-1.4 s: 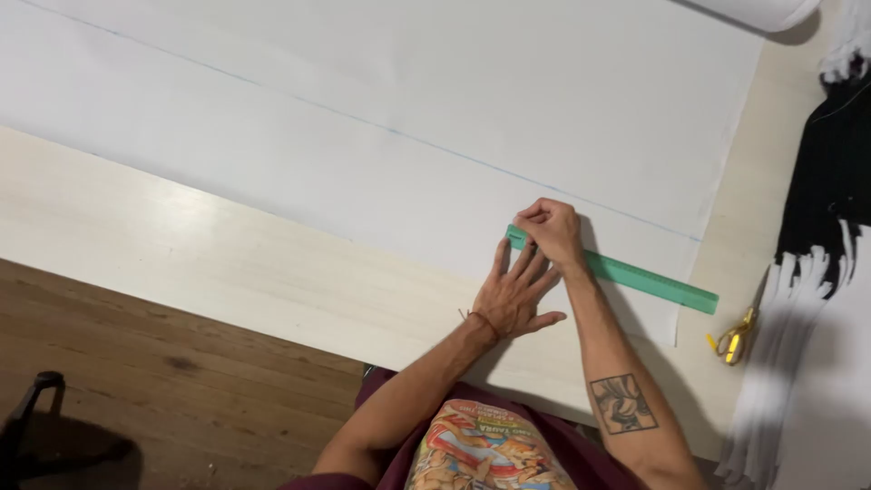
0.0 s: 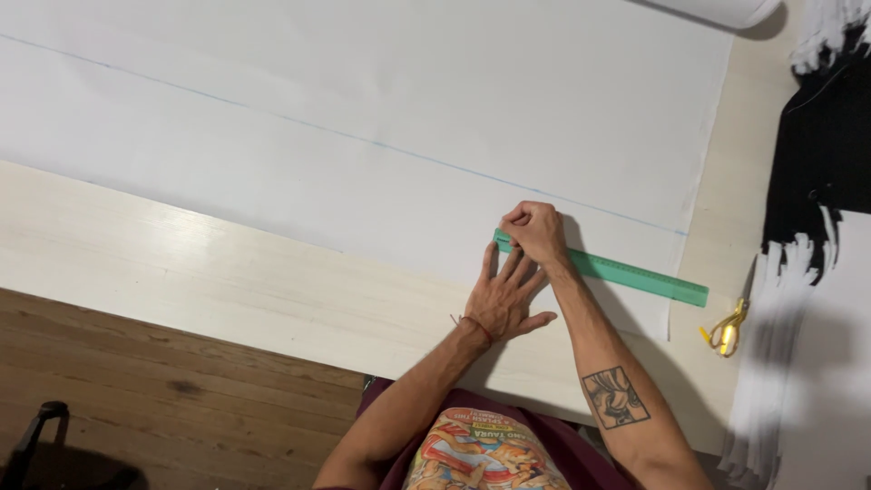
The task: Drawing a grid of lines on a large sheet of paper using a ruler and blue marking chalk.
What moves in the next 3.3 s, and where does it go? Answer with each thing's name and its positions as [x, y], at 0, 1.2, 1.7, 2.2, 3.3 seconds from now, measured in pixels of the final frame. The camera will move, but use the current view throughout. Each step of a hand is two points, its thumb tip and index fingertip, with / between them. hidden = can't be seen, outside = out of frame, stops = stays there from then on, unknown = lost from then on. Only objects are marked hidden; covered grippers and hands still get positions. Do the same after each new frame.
blue marking chalk: [504, 223] [637, 297] hidden hidden [653, 320]
left hand: [556, 315]/[553, 263] [553, 357]/[554, 336] [548, 335]/[553, 322] [544, 346]/[547, 322] [577, 364]/[584, 317]
right hand: [505, 220]/[504, 216] [637, 295]/[646, 274] unknown

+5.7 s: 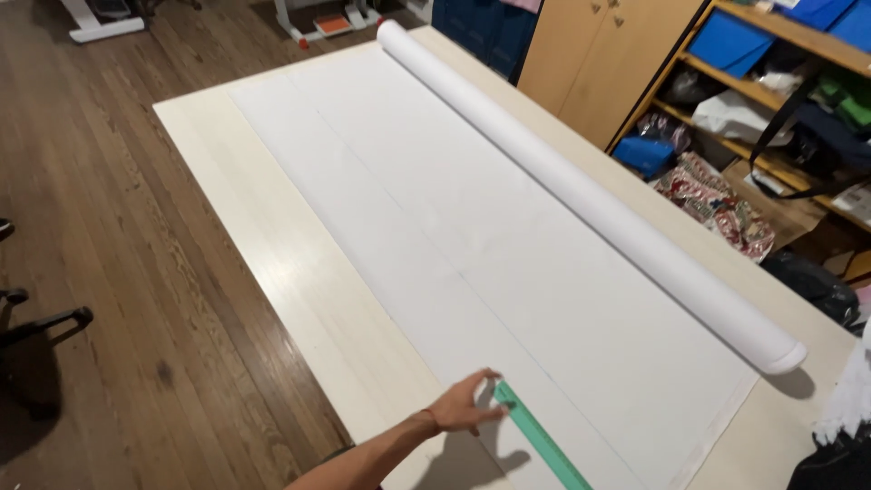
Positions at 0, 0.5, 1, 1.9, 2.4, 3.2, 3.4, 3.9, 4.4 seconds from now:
green plastic ruler: [561, 465] [553, 459] [548, 454] [473, 358] [472, 352] [470, 354] [468, 354] [461, 358] [470, 354]
blue marking chalk: hidden hidden outside [502, 430] [501, 426] [510, 424] [507, 425] stops
left hand: [507, 411]/[502, 378] [312, 301]/[341, 297] [411, 327]/[415, 312] [435, 368]/[450, 340] [437, 359]/[451, 331] [430, 332]/[432, 312] [429, 333]/[432, 313] [421, 334]/[424, 316] [429, 354]/[442, 330]

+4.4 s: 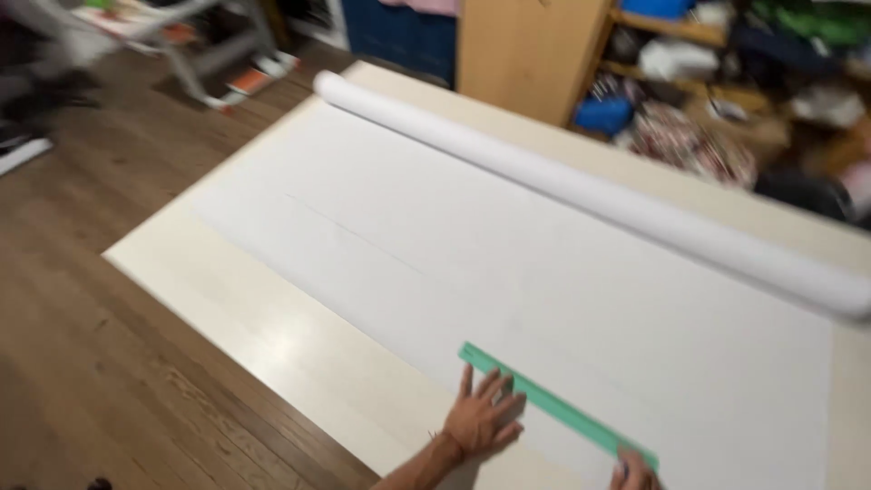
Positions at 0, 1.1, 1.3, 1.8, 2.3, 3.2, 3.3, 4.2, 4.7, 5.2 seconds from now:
green plastic ruler: [555, 406] [558, 393] [559, 392] [560, 390] [558, 394] [549, 386] stops
blue marking chalk: [619, 470] [627, 454] [627, 453] [629, 454] [626, 458] [545, 371] [544, 373] [543, 371] [545, 371] [561, 337]
right hand: [622, 459]/[625, 442] [627, 455]/[623, 453] [627, 455]/[624, 452] [627, 454]/[624, 453] [626, 457]/[623, 453] [543, 372]/[546, 370] [543, 376]/[545, 371] [542, 374]/[544, 372] [544, 374]/[545, 372] [561, 337]/[566, 337]

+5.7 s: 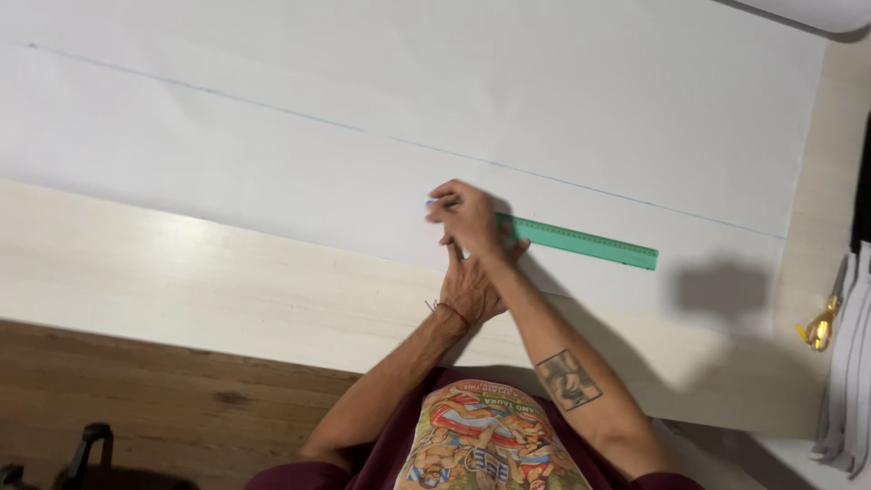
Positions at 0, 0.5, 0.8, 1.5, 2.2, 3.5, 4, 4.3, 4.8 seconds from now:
green plastic ruler: [546, 235] [549, 236] [547, 234] [547, 232] [548, 233] [388, 208] [371, 196] [377, 197] [378, 194]
blue marking chalk: [431, 203] [462, 191] [451, 194] [450, 190] [450, 190] [470, 256] [458, 244] stops
left hand: [518, 293]/[510, 258] [533, 297]/[530, 242] [532, 293]/[525, 241] [530, 290]/[526, 237] [530, 290]/[527, 236] [360, 264]/[360, 212] [346, 257]/[344, 200] stops
right hand: [429, 207]/[430, 196] [459, 192]/[462, 189] [453, 196]/[453, 190] [450, 191]/[450, 188] [451, 192]/[451, 188] [466, 258]/[467, 253] [453, 244]/[455, 240] [459, 243]/[460, 238] [461, 241]/[460, 238]

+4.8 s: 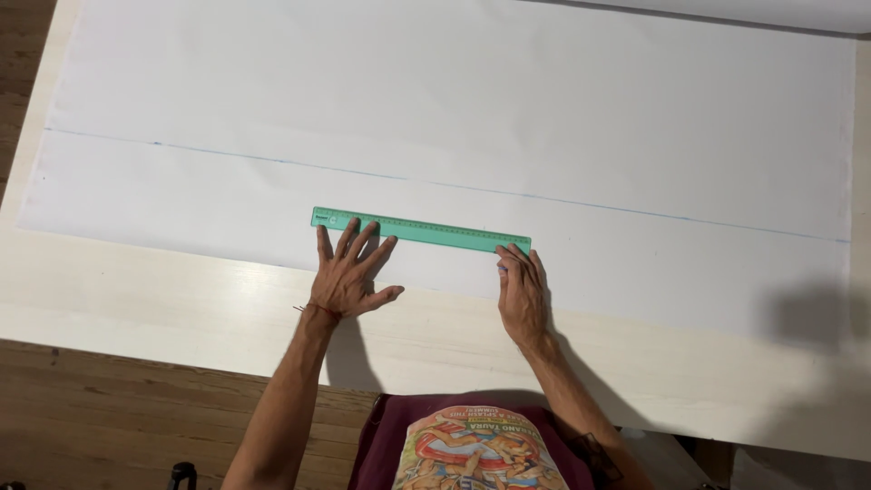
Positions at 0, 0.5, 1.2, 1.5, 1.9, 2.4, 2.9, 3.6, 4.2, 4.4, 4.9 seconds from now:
green plastic ruler: [422, 233] [419, 230] [407, 230] [404, 228] [404, 229] [406, 228] [407, 229] [406, 228] [410, 232] stops
blue marking chalk: [501, 268] [515, 256] [404, 213] [400, 211] [401, 209] [399, 208] [405, 209] [400, 208] [416, 170] [379, 175] [326, 205]
left hand: [402, 290]/[397, 238] [402, 289]/[395, 238] [395, 289]/[389, 237] [394, 286]/[388, 235] [395, 288]/[389, 237] [393, 288]/[388, 237] [393, 287]/[390, 237] [395, 287]/[389, 235] [397, 290]/[392, 239] [396, 296]/[389, 239] [386, 308]/[383, 247]
right hand: [500, 269]/[499, 266] [514, 253]/[513, 248] [404, 214]/[403, 209] [401, 215]/[401, 210] [401, 213]/[403, 209] [397, 210]/[401, 206] [403, 211]/[406, 208] [399, 208]/[402, 206] [416, 168]/[422, 160] [376, 176]/[383, 170] [326, 208]/[327, 203]

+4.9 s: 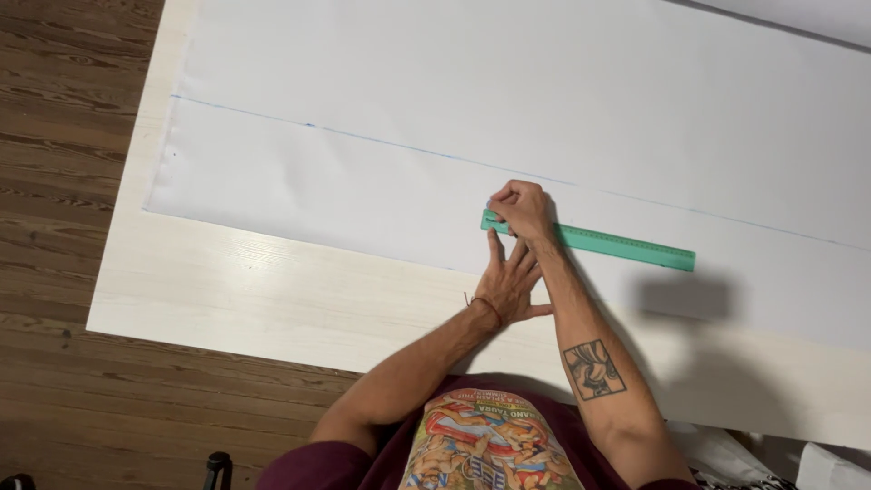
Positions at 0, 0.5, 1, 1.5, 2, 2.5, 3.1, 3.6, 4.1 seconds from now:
green plastic ruler: [588, 241] [585, 237] [586, 236] [587, 239] [587, 242] [480, 225] [433, 208] [422, 201] [428, 199]
blue marking chalk: [490, 203] [492, 199] [492, 198] [492, 197] [634, 234] [539, 259] [498, 249] [492, 242] [497, 239]
left hand: [557, 314]/[552, 251] [555, 310]/[553, 250] [553, 308]/[554, 248] [554, 309]/[555, 249] [557, 310]/[559, 250] [456, 274]/[450, 227] [408, 259]/[399, 211] [399, 253]/[389, 206] [400, 251]/[395, 206]
right hand: [491, 205]/[491, 201] [494, 202]/[494, 198] [493, 200]/[493, 197] [493, 199]/[493, 196] [639, 232]/[642, 228] [537, 260]/[533, 253] [497, 251]/[496, 248] [492, 243]/[491, 240] [497, 240]/[495, 237]

